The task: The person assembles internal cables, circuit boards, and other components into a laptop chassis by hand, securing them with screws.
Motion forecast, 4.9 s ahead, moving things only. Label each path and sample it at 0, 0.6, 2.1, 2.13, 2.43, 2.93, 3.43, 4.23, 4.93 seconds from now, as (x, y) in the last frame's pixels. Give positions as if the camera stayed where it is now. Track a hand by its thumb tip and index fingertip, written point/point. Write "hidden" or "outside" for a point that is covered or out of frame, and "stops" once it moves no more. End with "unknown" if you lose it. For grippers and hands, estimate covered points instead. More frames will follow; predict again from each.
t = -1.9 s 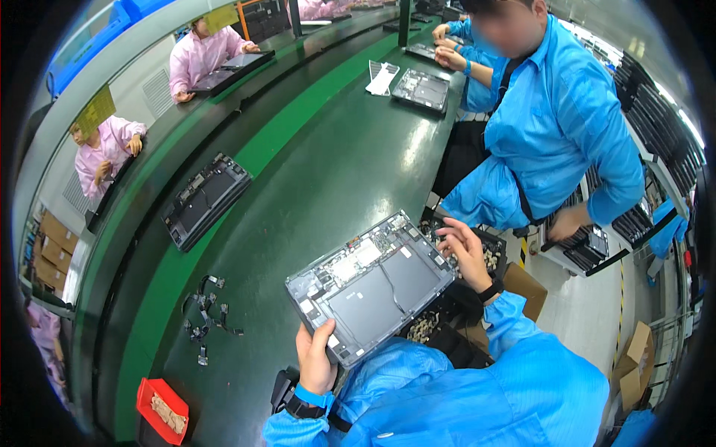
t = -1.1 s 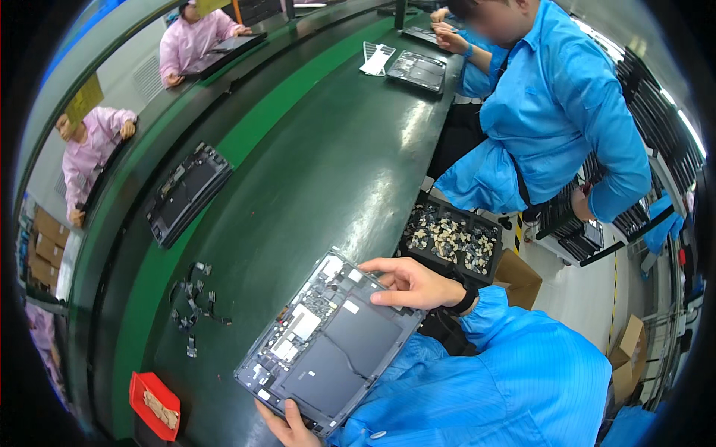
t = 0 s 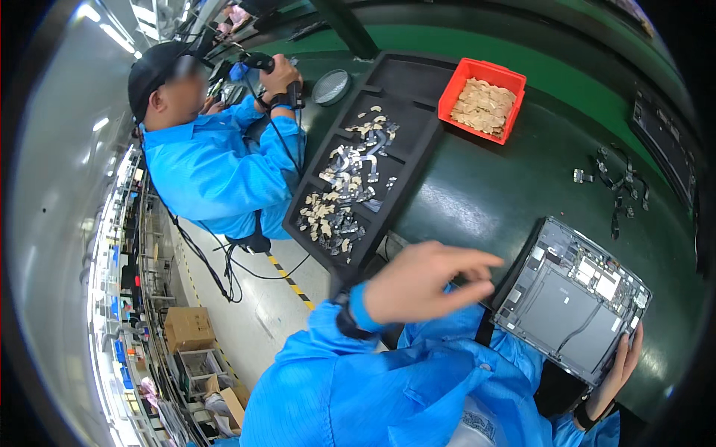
open grey laptop chassis: (574, 302) (556, 307) (618, 303) stops
black flex cable with small board: hidden (361, 120) (589, 190) (590, 189) (599, 179) (581, 170) (583, 177) (618, 192) (599, 187)
left hand: (479, 281)/(491, 248) (360, 129)/(358, 115) (563, 171)/(570, 166) (576, 180)/(582, 177) (576, 167)/(576, 143) (561, 165)/(563, 153) (572, 182)/(571, 173) (547, 103)/(550, 87) (586, 190)/(599, 181)
right hand: (628, 337)/(635, 319) (612, 343)/(626, 326) (593, 217)/(587, 196) (589, 210)/(584, 191) (606, 200)/(596, 175) (604, 203)/(593, 179) (596, 210)/(589, 179) (620, 201)/(612, 183) (599, 211)/(595, 207)

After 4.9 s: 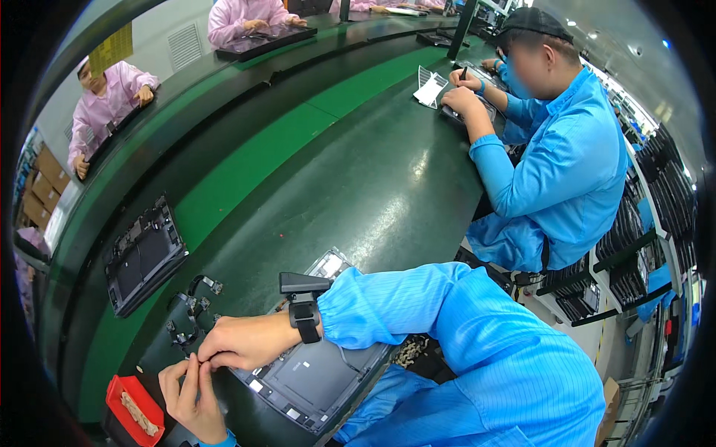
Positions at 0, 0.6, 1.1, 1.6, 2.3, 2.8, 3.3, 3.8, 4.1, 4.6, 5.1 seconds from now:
black flex cable with small board: (196, 358) (208, 368) (199, 376) (187, 369) (195, 368) (187, 365) (347, 295) (344, 291) (342, 292) (337, 295) (335, 295)
left hand: (200, 369)/(191, 355) (205, 376)/(201, 372) (145, 419)/(142, 414) (177, 390)/(186, 392) (223, 370)/(219, 363) (253, 368)/(238, 352) (266, 372)/(264, 360) (308, 322)/(324, 298) stops
right hand: (216, 370)/(215, 367) (228, 373)/(226, 371) (224, 374)/(210, 374) (214, 366)/(193, 365) (203, 366)/(196, 368) (192, 351)/(190, 348) (351, 289)/(351, 283) (342, 278)/(346, 276) (341, 282)/(345, 282) (338, 286)/(345, 288) (336, 288)/(342, 288)

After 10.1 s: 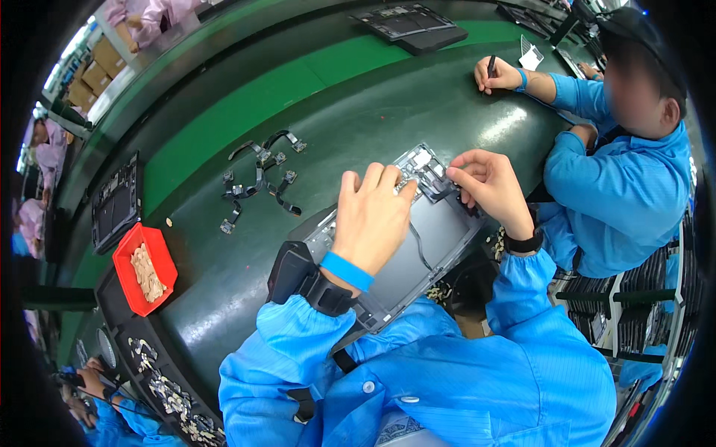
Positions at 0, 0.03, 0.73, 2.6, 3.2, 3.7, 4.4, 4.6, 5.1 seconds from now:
open grey laptop chassis: (401, 237) (401, 237) (401, 237) (401, 237) (401, 237) (401, 237) (386, 229) (387, 227) (404, 231)
black flex cable with small board: (434, 182) (436, 182) hidden hidden hidden (447, 195) stops
left hand: (401, 205)/(415, 185) (407, 205)/(418, 185) (449, 202)/(446, 192) (446, 200)/(449, 191) (462, 241)/(448, 192) (448, 256)/(442, 205) (450, 255)/(443, 205) (457, 256)/(450, 204) (470, 272)/(474, 216)
right hand: (450, 173)/(452, 170) (450, 173)/(452, 169) (469, 158)/(462, 159) (471, 160)/(464, 159) (453, 174)/(448, 174) (442, 191)/(449, 188) (447, 192)/(455, 192) (456, 187)/(452, 189) (478, 199)/(471, 188)

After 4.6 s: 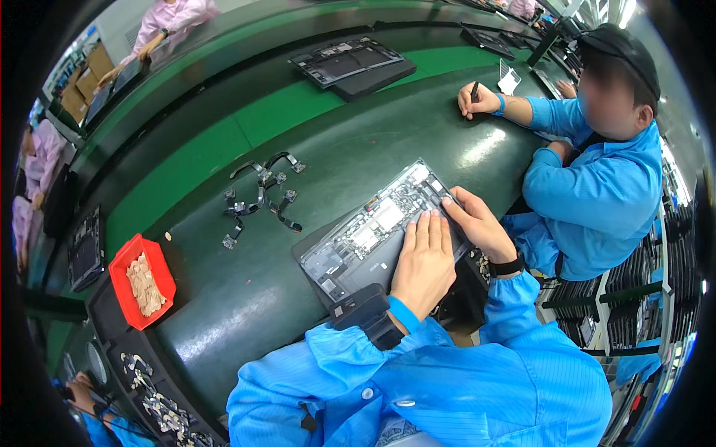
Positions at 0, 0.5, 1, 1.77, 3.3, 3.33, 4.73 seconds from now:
open grey laptop chassis: (383, 240) (398, 242) (408, 146) (194, 144) (175, 129) stops
open laptop chassis on black foam pad: (349, 63) (349, 63) (349, 63) hidden (348, 72) (328, 80) (320, 76)
left hand: (446, 266)/(437, 218) (460, 278)/(460, 227) (497, 390)/(438, 382) unknown
right hand: (442, 202)/(438, 205) (463, 212)/(455, 203) (499, 194)/(485, 192) (175, 126)/(187, 122) (353, 62)/(364, 57) (363, 66)/(373, 60) (371, 78)/(372, 77)

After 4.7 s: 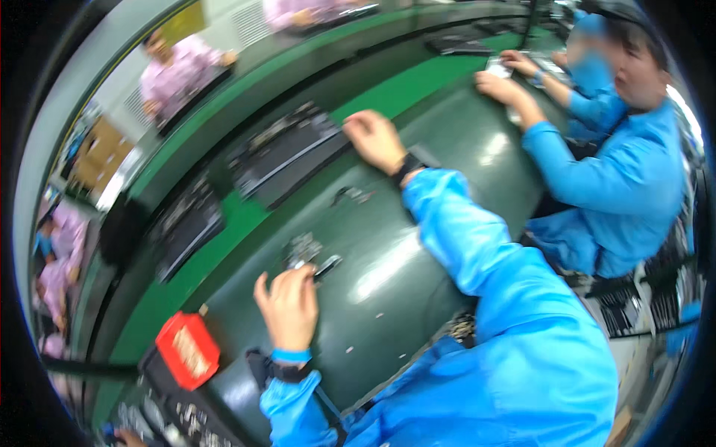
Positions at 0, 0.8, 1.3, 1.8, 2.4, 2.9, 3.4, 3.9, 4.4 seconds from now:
curved black flex cable: (324, 268) (328, 262) (330, 258) (318, 249) (318, 252) (365, 238) (355, 228) stops
left hand: (308, 282)/(310, 275) (315, 277)/(315, 271) (317, 277)/(316, 270) (314, 278)/(311, 263) (332, 270)/(328, 249) (347, 260)/(346, 235) (334, 262)/(341, 241) (334, 261)/(344, 241) (335, 271)/(354, 248)
right hand: (348, 126)/(350, 123) (350, 125)/(349, 127) (379, 90)/(374, 107) (393, 75)/(379, 74) (398, 80)/(382, 88) (402, 97)/(393, 98) (392, 97)/(384, 97) (387, 74)/(376, 68) (407, 100)/(393, 100)

